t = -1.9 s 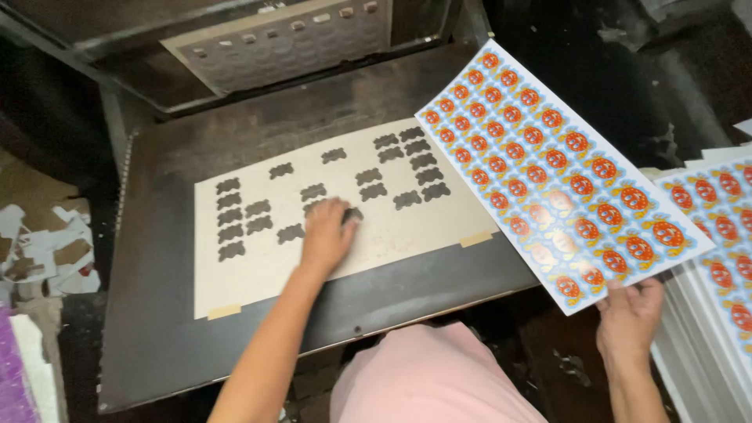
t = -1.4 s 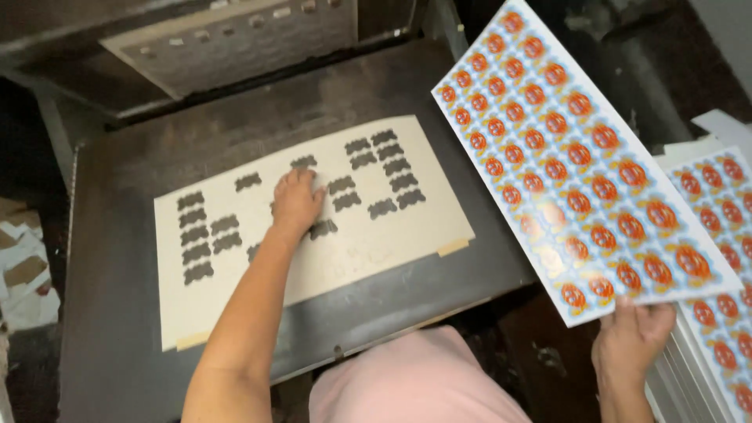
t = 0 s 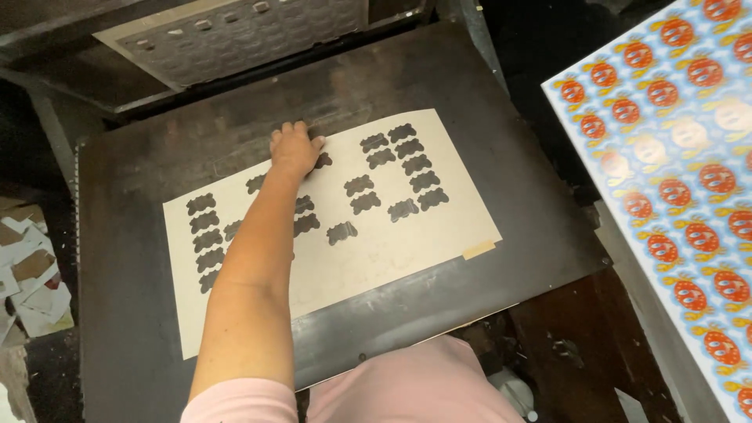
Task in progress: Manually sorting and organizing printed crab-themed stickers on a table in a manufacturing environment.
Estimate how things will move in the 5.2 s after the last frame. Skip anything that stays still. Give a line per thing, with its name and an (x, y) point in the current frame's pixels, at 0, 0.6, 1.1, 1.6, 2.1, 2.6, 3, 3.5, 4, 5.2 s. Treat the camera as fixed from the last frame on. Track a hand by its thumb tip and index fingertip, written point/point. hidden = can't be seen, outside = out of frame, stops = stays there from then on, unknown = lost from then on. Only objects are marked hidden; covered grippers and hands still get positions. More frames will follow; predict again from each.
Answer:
printed crab sticker sheet: hidden (613, 172) (544, 110) (449, 109) (355, 145) (351, 198) (345, 199) (322, 206) (304, 216) (296, 218)
cardboard template with cutouts: (329, 223) (329, 223) (316, 211) (297, 215) (288, 226) (295, 228) (296, 230) (285, 235) stops
left hand: (322, 140)/(302, 126) (316, 137)/(298, 142) (296, 140)/(279, 141) (279, 146)/(263, 146) (267, 159)/(257, 152) (258, 155)/(256, 146) (191, 283)/(185, 266) (213, 293)/(201, 280) (215, 289)/(191, 276) (222, 294)/(192, 285)

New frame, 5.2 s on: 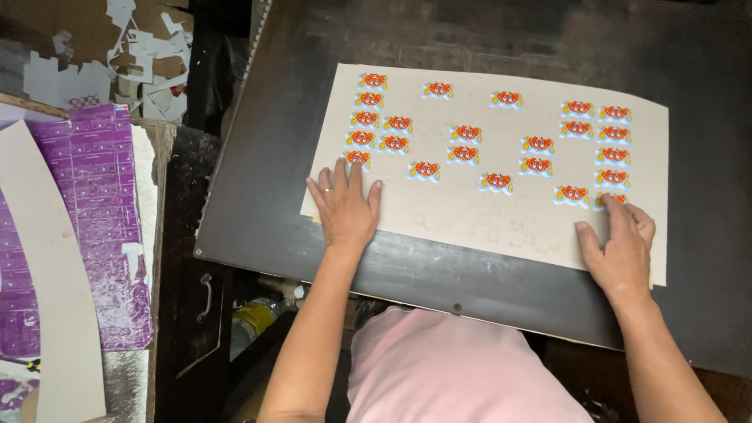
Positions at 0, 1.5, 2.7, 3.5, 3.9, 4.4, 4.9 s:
left hand: (379, 186)/(355, 163) (370, 187)/(350, 159) (372, 186)/(350, 159) (365, 192)/(347, 163) stops
right hand: (581, 228)/(607, 199) (591, 231)/(611, 214) (593, 235)/(613, 217) (606, 222)/(621, 202) (594, 223)/(619, 200) stops

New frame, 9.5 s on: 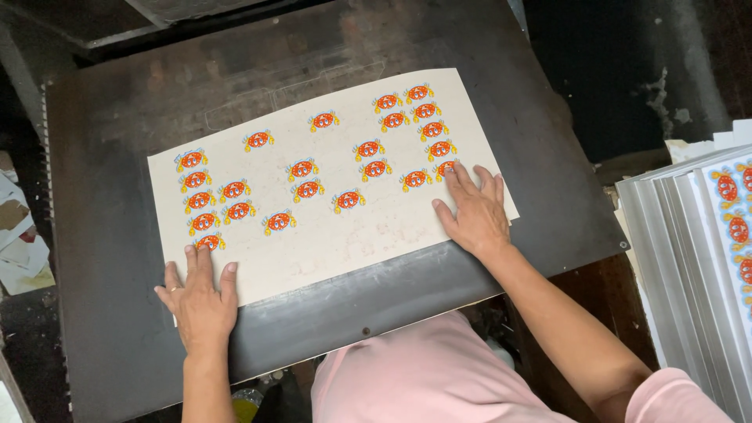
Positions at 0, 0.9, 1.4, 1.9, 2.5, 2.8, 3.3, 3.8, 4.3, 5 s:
printed crab sticker sheet: (321, 180) (278, 179) stops
dark-framed eyeglasses: hidden hidden hidden hidden outside outside outside outside (136, 422) outside
left hand: (232, 265)/(202, 246) (212, 258)/(174, 241) outside outside outside outside outside outside outside outside

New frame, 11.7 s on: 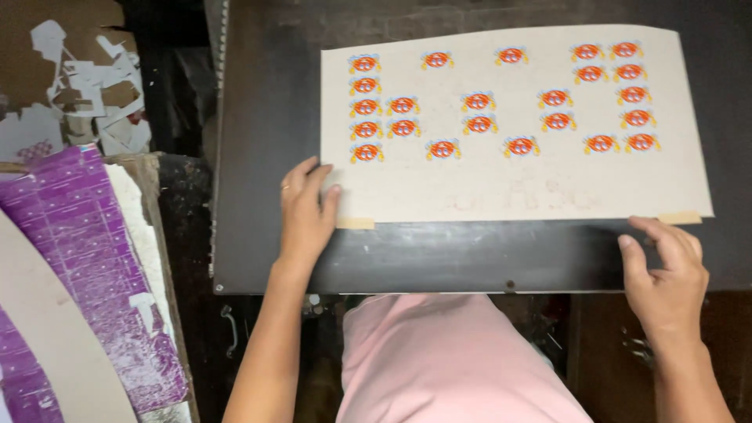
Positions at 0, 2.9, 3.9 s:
left hand: (334, 187)/(328, 168) (166, 323)/(116, 340) unknown
right hand: (633, 243)/(642, 233) (473, 179)/(472, 176) (264, 314)/(245, 286)

